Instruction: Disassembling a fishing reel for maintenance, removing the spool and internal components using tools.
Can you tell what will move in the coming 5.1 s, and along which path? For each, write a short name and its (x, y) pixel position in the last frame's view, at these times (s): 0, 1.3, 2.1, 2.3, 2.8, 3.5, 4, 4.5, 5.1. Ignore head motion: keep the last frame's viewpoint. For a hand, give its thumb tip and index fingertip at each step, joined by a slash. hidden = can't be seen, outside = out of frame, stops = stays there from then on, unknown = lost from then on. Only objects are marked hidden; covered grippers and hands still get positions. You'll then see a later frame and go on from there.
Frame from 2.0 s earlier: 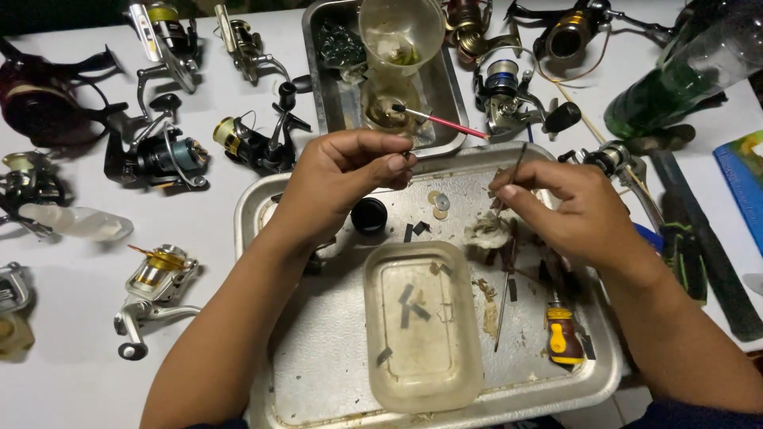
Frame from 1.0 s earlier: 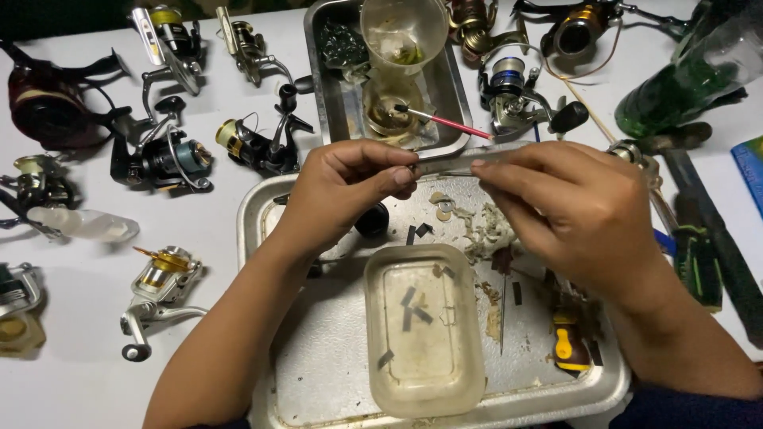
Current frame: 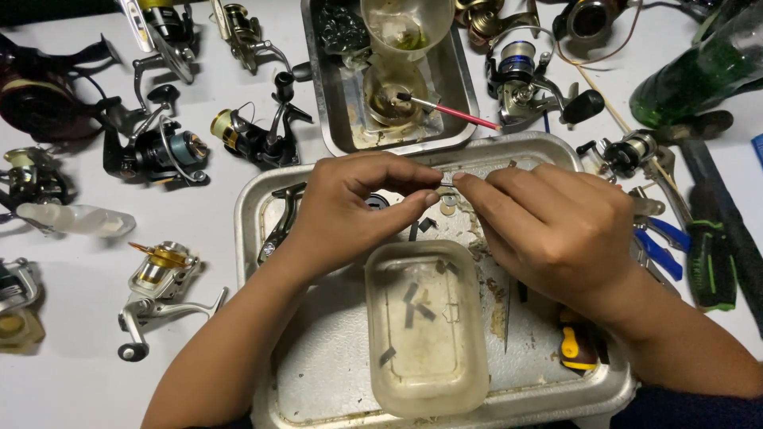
long metal tweezers: (525, 191) hidden hidden hidden hidden (489, 216) (491, 228) (486, 224) (529, 262)
tiny metal reel part: (439, 187) (453, 192) (451, 203) (450, 205) (421, 170) (377, 117) hidden hidden hidden
left hand: (435, 198)/(437, 180) (447, 208)/(453, 180) (452, 220)/(443, 201) (454, 222)/(439, 206) (448, 208)/(445, 127) (377, 127)/(382, 108) (408, 12)/(425, 8) (382, 83)/(395, 77) (382, 113)/(388, 101)
right hand: (465, 181)/(459, 181) (468, 199)/(465, 188) (462, 207)/(459, 197) (458, 212)/(457, 201) (509, 156)/(499, 149) (486, 228)/(478, 218) (489, 236)/(470, 219) (495, 234)/(475, 211) (622, 143)/(640, 126)

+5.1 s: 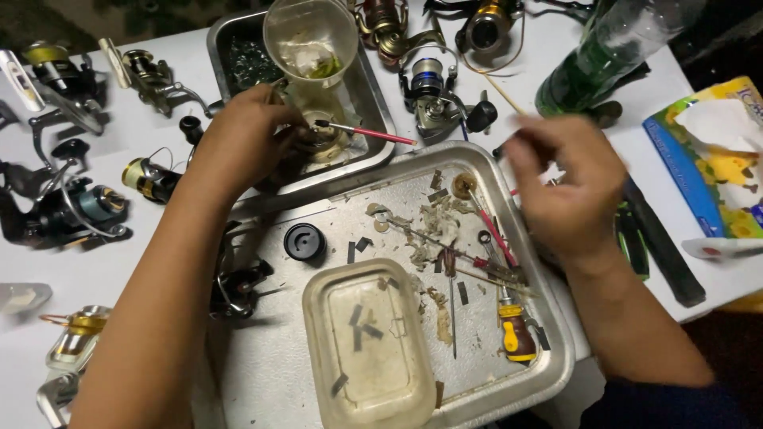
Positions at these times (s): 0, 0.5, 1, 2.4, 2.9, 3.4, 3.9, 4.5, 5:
clear plastic bottle of green liquid: (602, 54) (613, 44) (600, 63) (365, 161) (368, 163) (370, 165) (387, 175) (388, 180) (392, 180)
blue bottle cap: hidden hidden hidden (290, 49) (293, 57) (290, 70) (220, 100) (118, 144) (118, 148)
left hand: (297, 140)/(302, 127) (292, 136)/(298, 129) (295, 119)/(304, 106) (279, 50)/(303, 21) (307, 36)/(309, 61) (300, 40)/(298, 63) (132, 97)/(155, 92) (132, 149)/(122, 108) (138, 152)/(126, 112)
right hand: (506, 146)/(516, 129) (585, 40)/(691, 2) (600, 31)/(637, 12) (336, 189)/(344, 92) (338, 191)/(353, 104) (341, 192)/(358, 104) (350, 202)/(365, 116) (352, 200)/(366, 116) (354, 199)/(370, 113)

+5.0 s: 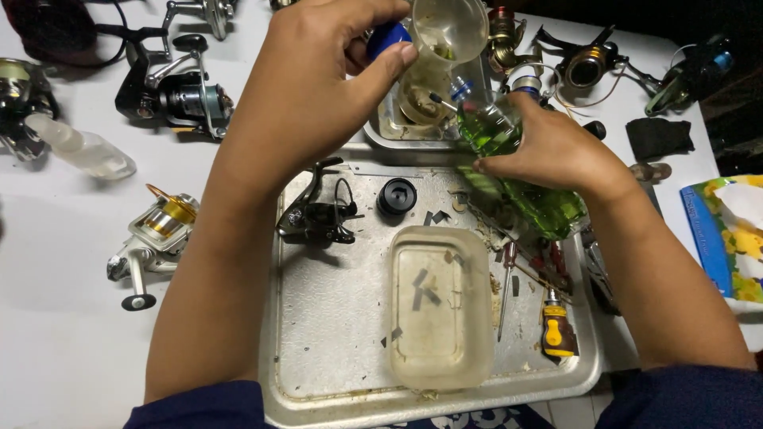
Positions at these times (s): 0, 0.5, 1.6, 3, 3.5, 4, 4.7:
clear plastic bottle of green liquid: (516, 162) (511, 158) (514, 148) (527, 98) (522, 102) (523, 101) (537, 80)
blue bottle cap: (389, 42) (381, 34) (380, 33) (377, 34) (374, 34) (376, 35) (374, 8)
left hand: (409, 50)/(413, 14) (399, 48)/(396, 35) (400, 45)/(395, 35) (394, 47)/(400, 19) (394, 46)/(397, 21) (395, 47)/(400, 18) (395, 11)/outside
right hand: (478, 169)/(505, 101) (477, 169)/(507, 95) (477, 158)/(507, 84) (489, 98)/(517, 36) (487, 99)/(514, 41) (486, 98)/(513, 41) (495, 70)/outside

